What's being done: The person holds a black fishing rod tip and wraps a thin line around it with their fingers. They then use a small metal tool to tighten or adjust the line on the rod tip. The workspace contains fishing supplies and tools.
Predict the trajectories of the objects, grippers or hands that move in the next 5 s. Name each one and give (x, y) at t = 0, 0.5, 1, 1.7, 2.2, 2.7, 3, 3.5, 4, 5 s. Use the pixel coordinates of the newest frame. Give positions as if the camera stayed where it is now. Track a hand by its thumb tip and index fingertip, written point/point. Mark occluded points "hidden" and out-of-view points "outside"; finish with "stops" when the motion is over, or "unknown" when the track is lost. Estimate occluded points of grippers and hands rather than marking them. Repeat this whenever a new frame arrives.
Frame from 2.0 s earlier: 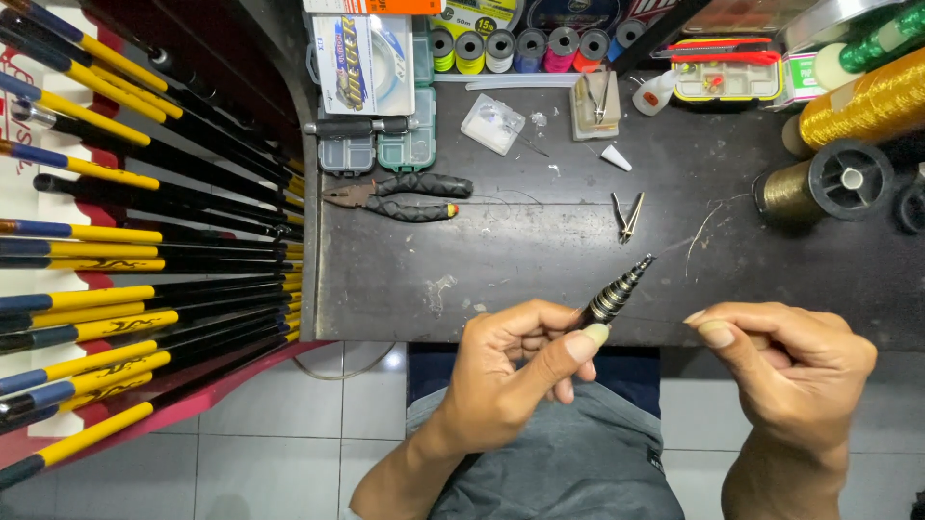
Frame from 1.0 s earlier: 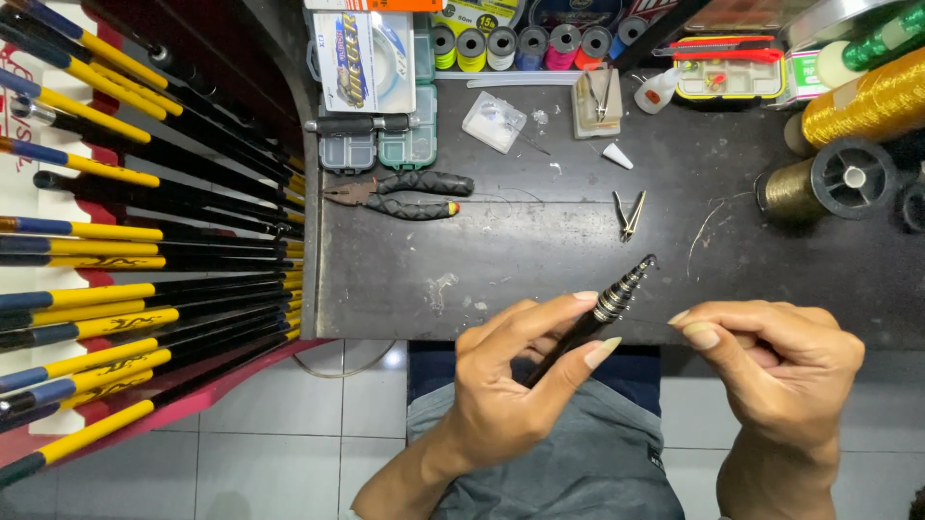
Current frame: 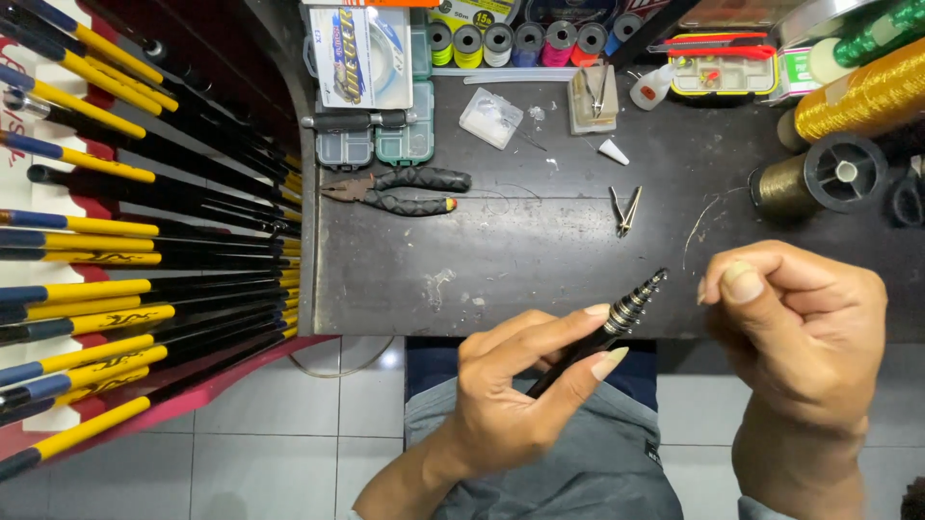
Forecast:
black telescopic fishing rod: (598, 337) (589, 317) (600, 328) (578, 323) (570, 316) (579, 312) (569, 309) (553, 305) (573, 311) (575, 317)
thin wrapping line: (665, 312) (598, 353) (645, 336) (647, 325) (651, 319) (646, 320) stops
left hand: (608, 356)/(598, 314) (595, 329)/(585, 301) (602, 362)/(601, 306) (598, 361)/(583, 292) (592, 348)/(557, 324) (577, 339)/(586, 324) (592, 336)/(577, 311) (586, 320)/(548, 291) (584, 319)/(570, 295) (583, 351)/(581, 284)
right hand: (729, 270)/(709, 301) (608, 401)/(606, 375) (698, 347)/(700, 337) (719, 334)/(719, 330) (739, 324)/(736, 320) (724, 320)/(720, 320) (727, 330)/(728, 328) (741, 350)/(742, 348) (724, 327)/(727, 330) (706, 332)/(708, 330)

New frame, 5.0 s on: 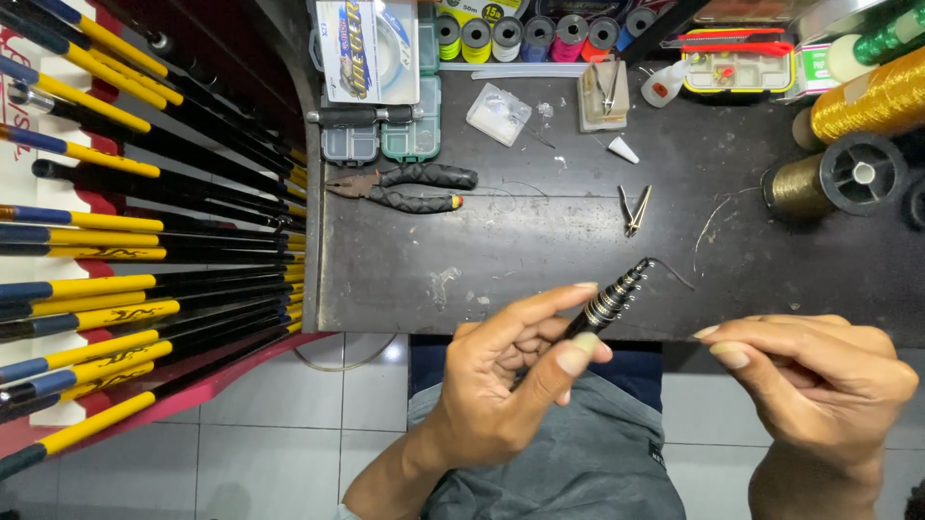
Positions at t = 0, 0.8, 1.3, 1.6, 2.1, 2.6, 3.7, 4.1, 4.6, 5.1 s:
black telescopic fishing rod: (582, 324) (605, 301) (587, 292) (583, 292) (591, 306) (566, 308) (563, 309) (563, 312) (554, 306) (567, 315)
left hand: (590, 358)/(589, 290) (597, 328)/(601, 311) (574, 308)/(593, 294) (567, 305)/(589, 293) (587, 324)/(587, 296) (568, 336)/(567, 288) (559, 337)/(566, 284) (571, 343)/(568, 276) (583, 334)/(551, 299) (583, 348)/(565, 315)
right hand: (716, 339)/(718, 337) (715, 338)/(719, 338) (724, 380)/(724, 365) (738, 356)/(736, 351) (694, 352)/(694, 346) (716, 341)/(725, 325) (712, 348)/(722, 331) (707, 348)/(716, 334) (702, 366)/(714, 349) (706, 347)/(718, 331)

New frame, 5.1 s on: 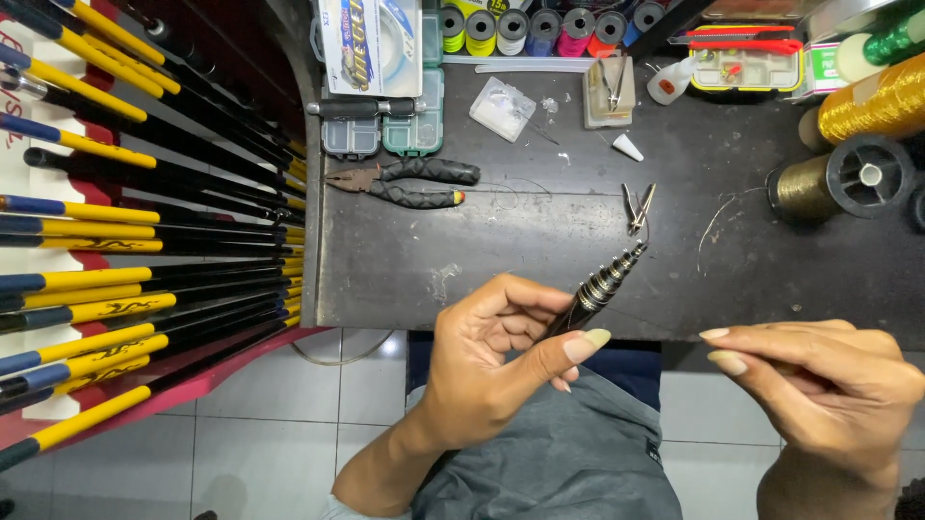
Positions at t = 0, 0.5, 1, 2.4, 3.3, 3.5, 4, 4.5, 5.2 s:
black telescopic fishing rod: (574, 313) (571, 308) (577, 311) (592, 322) (596, 322) (600, 326) (616, 313) (606, 305) (605, 308)
thin wrapping line: (647, 322) (651, 321) (653, 320) (659, 327) (655, 326) (655, 324) (657, 325) (671, 339) (635, 339)
left hand: (590, 348)/(571, 313) (585, 335)/(568, 305) (584, 335)/(582, 314) (610, 357)/(602, 307) (596, 346)/(611, 325) (589, 310)/(609, 358) (606, 315)/(625, 351) (605, 315)/(617, 336) (596, 301)/(614, 345)
right hand: (712, 348)/(725, 331) (725, 353)/(737, 339) (722, 344)/(733, 327) (712, 345)/(725, 327) (699, 345)/(713, 317) (699, 343)/(712, 322) (704, 350)/(715, 330) (727, 377)/(735, 348) (669, 374)/(674, 356)

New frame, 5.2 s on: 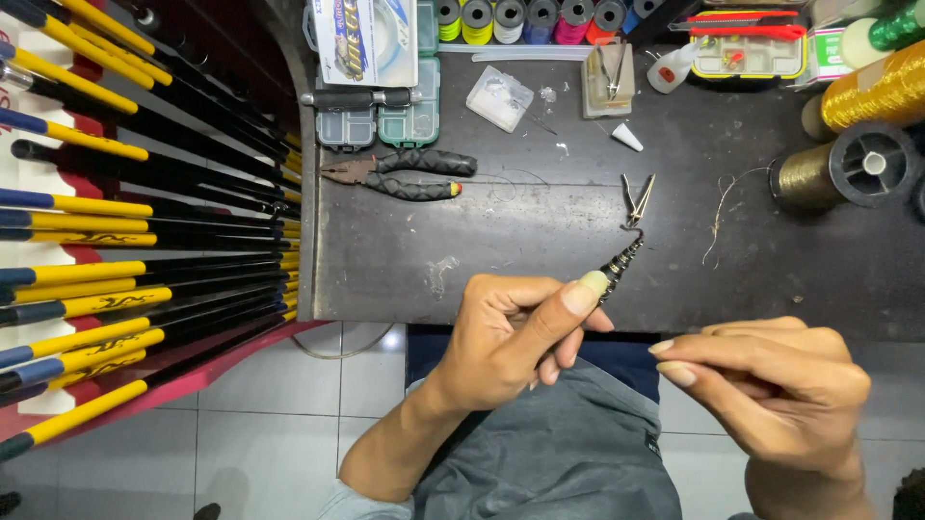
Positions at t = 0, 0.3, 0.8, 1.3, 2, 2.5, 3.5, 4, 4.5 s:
black telescopic fishing rod: (597, 296) (588, 289) (579, 265) (586, 259) (593, 265) (591, 275) (590, 279) (583, 277) (590, 279)
thin wrapping line: (629, 328) (632, 307) (635, 275) (641, 269) (647, 268) (646, 276) (652, 284) (656, 289) (659, 290)
left hand: (588, 289)/(606, 334) (592, 264)/(618, 311) (619, 287)/(574, 274) (617, 279)/(587, 269) (617, 282)/(611, 273) (629, 299)/(608, 267) (615, 301)/(611, 287) (621, 308)/(582, 276) (618, 308)/(580, 288)
right hand: (663, 363)/(668, 345) (665, 340)/(671, 325) (697, 309)/(689, 288) (683, 289)/(692, 273) (682, 288)/(694, 269) (679, 292)/(694, 273) (695, 298)/(709, 282) (722, 317)/(723, 294) (708, 307)/(729, 287)

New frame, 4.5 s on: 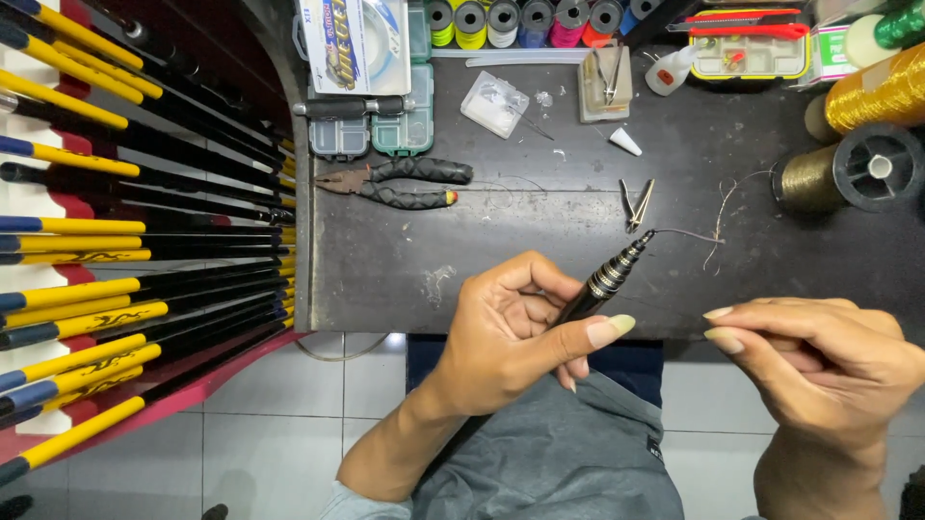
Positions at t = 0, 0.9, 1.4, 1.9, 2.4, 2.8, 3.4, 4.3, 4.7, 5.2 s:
black telescopic fishing rod: (584, 302) (581, 296) (589, 300) (592, 307) (598, 311) (599, 319) (582, 317) (524, 294) (464, 269) (440, 247)
thin wrapping line: (656, 306) (659, 309) (654, 304) (655, 306) (651, 312) (650, 314) (638, 303) (571, 285) (588, 187) (546, 185)
left hand: (612, 333)/(573, 310) (613, 325)/(577, 292) (606, 328)/(593, 310) (613, 336)/(609, 298) (605, 335)/(614, 315) (621, 349)/(630, 306) (635, 320)/(632, 311) (570, 285)/(566, 292) (508, 255)/(502, 269) (484, 234)/(478, 245)
right hand: (706, 325)/(728, 305) (714, 340)/(732, 319) (692, 319)/(713, 300) (690, 322)/(712, 303) (675, 322)/(700, 302) (672, 323)/(695, 306) (652, 315)/(663, 302) (588, 295)/(593, 288) (572, 196)/(570, 174) (535, 128)/(543, 115)

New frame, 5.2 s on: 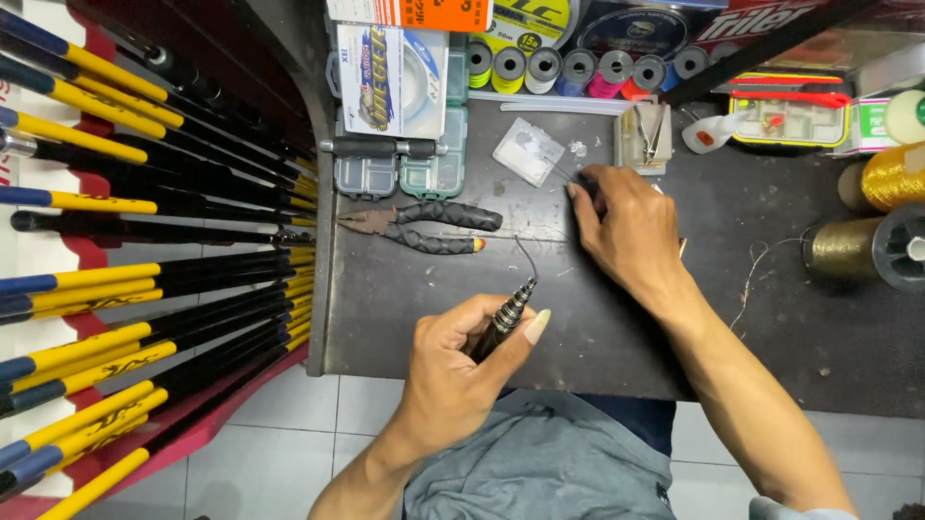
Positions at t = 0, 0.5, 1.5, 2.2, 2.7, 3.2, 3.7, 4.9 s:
black telescopic fishing rod: (491, 334) (499, 329) (503, 335) (513, 351) (528, 365) (531, 365) (530, 365) (502, 351)
thin wrapping line: (604, 272) (560, 271) (556, 277) hidden hidden hidden hidden hidden
thin metal needle: (565, 175) (579, 176) (558, 185) (612, 270) (591, 367) (592, 364) (600, 367) (568, 200)
left hand: (540, 326)/(531, 333) (544, 319)/(535, 329) (551, 325)/(541, 335) (562, 341)/(556, 345) (574, 352)/(566, 351) (573, 349)/(568, 344) (576, 352)/(571, 347) (548, 333)/(542, 331)
right hand: (577, 189)/(586, 176) (588, 195)/(592, 197) (578, 195)/(579, 198) (636, 283)/(639, 292) (619, 385)/(634, 387) (619, 383)/(632, 384) (625, 385)/(638, 384) (593, 196)/(595, 204)

